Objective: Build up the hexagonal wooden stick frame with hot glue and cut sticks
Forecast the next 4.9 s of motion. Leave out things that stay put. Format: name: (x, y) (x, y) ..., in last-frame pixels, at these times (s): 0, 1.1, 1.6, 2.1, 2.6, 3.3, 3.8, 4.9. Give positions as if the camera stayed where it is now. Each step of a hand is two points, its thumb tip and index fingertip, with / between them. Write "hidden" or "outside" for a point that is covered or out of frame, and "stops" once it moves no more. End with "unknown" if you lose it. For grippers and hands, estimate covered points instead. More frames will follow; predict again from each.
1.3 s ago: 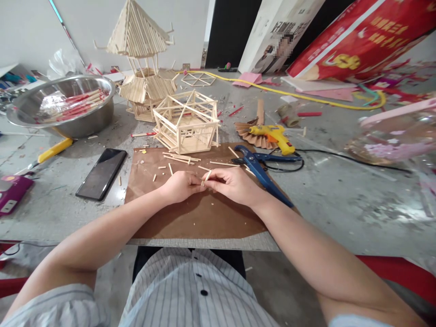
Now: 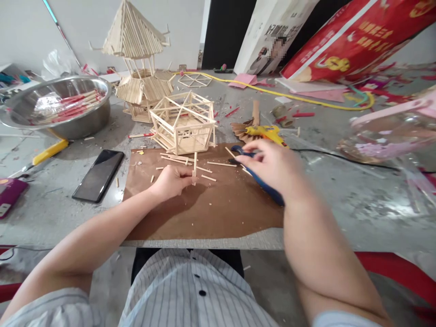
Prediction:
blue ratchet cutter: (258, 176) (270, 145) (239, 150) (231, 153) (211, 167) (206, 173) (208, 173) (223, 192)
bunch of short wooden stick pieces: (194, 176) (189, 171) (195, 176) (204, 183) hidden hidden hidden hidden
thin wooden stick: (196, 164) (187, 158) (193, 163) (204, 168) (190, 153) (199, 157) (202, 155) (199, 170)
left hand: (198, 180)/(197, 183) (193, 173)/(193, 178) (201, 180)/(200, 183) (209, 188)/(210, 192) (182, 163)/(183, 167) (186, 167)/(184, 175) (186, 170)/(187, 175) (189, 184)/(186, 188)
right hand: (235, 162)/(239, 155) (261, 158)/(268, 150) (238, 163)/(235, 162) (224, 172)/(214, 161) (214, 177)/(211, 158) (211, 182)/(208, 164) (216, 183)/(210, 173) (211, 197)/(217, 201)

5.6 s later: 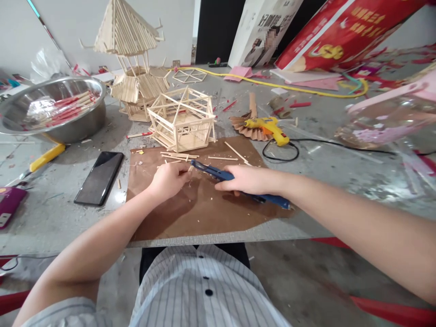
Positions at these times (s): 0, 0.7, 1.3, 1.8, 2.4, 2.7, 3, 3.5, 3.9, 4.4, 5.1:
blue ratchet cutter: (233, 182) (239, 158) (252, 165) stops
bunch of short wooden stick pieces: (190, 170) (187, 166) (178, 157) (182, 164) (187, 167) (190, 169) (192, 174) (192, 174) (170, 152) (169, 154) (181, 166)
thin wooden stick: hidden hidden (175, 179) (175, 179) (175, 179) (175, 179) (175, 179) (175, 179) (175, 179) (174, 174) (186, 179)
left hand: (188, 174)/(187, 180) (190, 168)/(188, 171) (181, 160)/(181, 163) (187, 166)/(183, 171) (192, 169)/(190, 173) (193, 173)/(195, 176) (193, 177)/(195, 181) (194, 175)/(195, 180) (172, 153)/(171, 160) (173, 157)/(171, 163) (180, 175)/(182, 181)
right hand: (215, 187)/(222, 185) (225, 159)/(228, 150) (198, 170)/(198, 171) (213, 161)/(209, 165) (205, 167)/(202, 167) (199, 168)/(191, 163) (195, 173)/(191, 173) (196, 172)/(192, 172) (188, 181)/(182, 177) (187, 184)/(185, 185) (195, 177)/(194, 177)

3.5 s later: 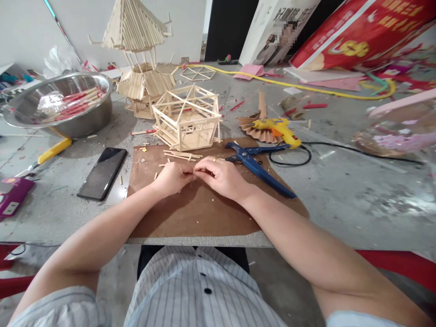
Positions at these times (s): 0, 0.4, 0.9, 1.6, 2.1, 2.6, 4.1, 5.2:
blue ratchet cutter: (257, 167) (257, 167) (257, 167) (257, 167) (257, 167) (257, 167) (257, 167) (285, 142)
bunch of short wooden stick pieces: (194, 174) (173, 150) (172, 152) (183, 164) (191, 173) (195, 177) (195, 175) (199, 178)
thin wooden stick: (176, 178) (176, 178) (175, 172) (188, 178) (192, 178) (197, 169) (198, 164) (203, 168)
left hand: (196, 175)/(197, 179) (175, 151)/(173, 158) (176, 155)/(173, 161) (182, 174)/(183, 180) (196, 178)/(189, 186) (198, 180)/(195, 184) (201, 178)/(197, 184) (204, 188)/(207, 187)
right hand: (198, 171)/(194, 171) (190, 180)/(183, 176) (188, 183)/(187, 184) (197, 176)/(196, 176) (201, 166)/(200, 167) (200, 168)/(198, 161) (203, 165)/(205, 161) (275, 166)/(276, 157)

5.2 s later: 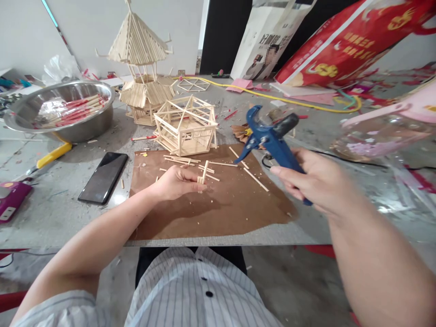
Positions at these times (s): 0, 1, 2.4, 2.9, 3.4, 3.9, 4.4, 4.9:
blue ratchet cutter: (276, 148) (241, 175) (226, 197) (225, 196) (222, 193) stops
bunch of short wooden stick pieces: (201, 181) (193, 173) hidden hidden hidden hidden hidden hidden
thin wooden stick: (205, 171) (198, 164) (201, 176) (201, 176) stops
left hand: (206, 189)/(208, 189) (193, 178)/(186, 188) (192, 189)/(189, 195) (192, 189)/(188, 194) stops
right hand: (268, 169)/(269, 162) (236, 186)/(232, 168) (232, 209)/(227, 207) (233, 208)/(225, 205) (211, 199)/(221, 202) (214, 200)/(220, 200) stops

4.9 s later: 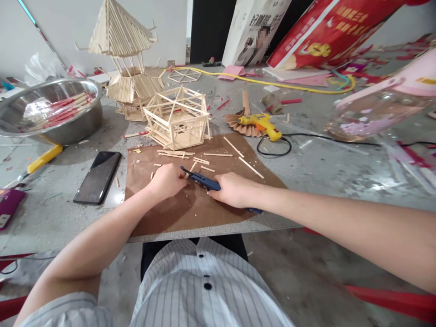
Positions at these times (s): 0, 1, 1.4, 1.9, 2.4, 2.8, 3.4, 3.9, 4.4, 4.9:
blue ratchet cutter: (213, 184) (214, 186) (220, 178) (239, 153) (239, 143) (240, 142) (244, 144) stops
bunch of short wooden stick pieces: hidden hidden (184, 171) (167, 144) (208, 184) (193, 168) (185, 163) (179, 156) (177, 156) (158, 157)
thin wooden stick: (192, 167) (149, 175) (129, 179) stops
long wooden stick: (251, 168) (251, 168) (251, 168) (251, 168) (251, 168) (251, 168) (248, 165) (231, 159) (206, 159) (208, 161)
left hand: (185, 181)/(180, 187) (185, 180)/(179, 187) (183, 178)/(175, 186) (170, 149)/(168, 155) (207, 186)/(208, 186) (198, 172)/(197, 175) (194, 165)/(191, 171) (187, 162)/(184, 165) (182, 164)/(178, 169) (152, 160)/(148, 166)
right hand: (210, 192)/(217, 192) (209, 191)/(215, 194) (209, 189)/(217, 193) (228, 172)/(231, 175) (232, 154)/(248, 141) (233, 152)/(252, 140) (243, 156)/(245, 158) (238, 164)/(239, 168) (209, 156)/(212, 156) (212, 158)/(214, 158)

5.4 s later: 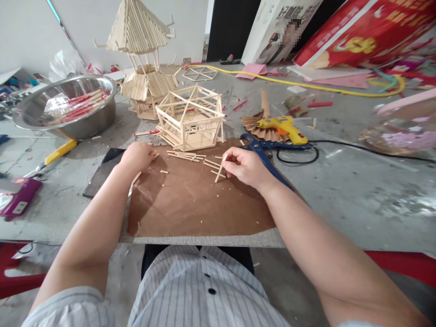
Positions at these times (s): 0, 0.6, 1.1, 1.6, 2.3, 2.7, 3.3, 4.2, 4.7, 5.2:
long wooden stick: (221, 169) (219, 170) (219, 170) (220, 170) (220, 171) (219, 172) (219, 172) (228, 163) (228, 159) (212, 168)
left hand: (154, 157)/(149, 162) (149, 154)/(148, 157) (148, 154)/(148, 154) (142, 175)/(135, 176) (146, 162)/(146, 164) (155, 156)/(155, 157) (152, 155)/(150, 155) (157, 161)/(153, 166) (198, 167)/(201, 155) (210, 179)/(211, 178)
right hand: (222, 165)/(225, 165) (223, 165)/(225, 165) (222, 165)/(224, 165) (222, 166)/(224, 165) (222, 166)/(223, 167) (222, 167)/(223, 168) (222, 167)/(224, 168) (229, 156)/(234, 156) (228, 154)/(232, 155) (209, 173)/(212, 173)

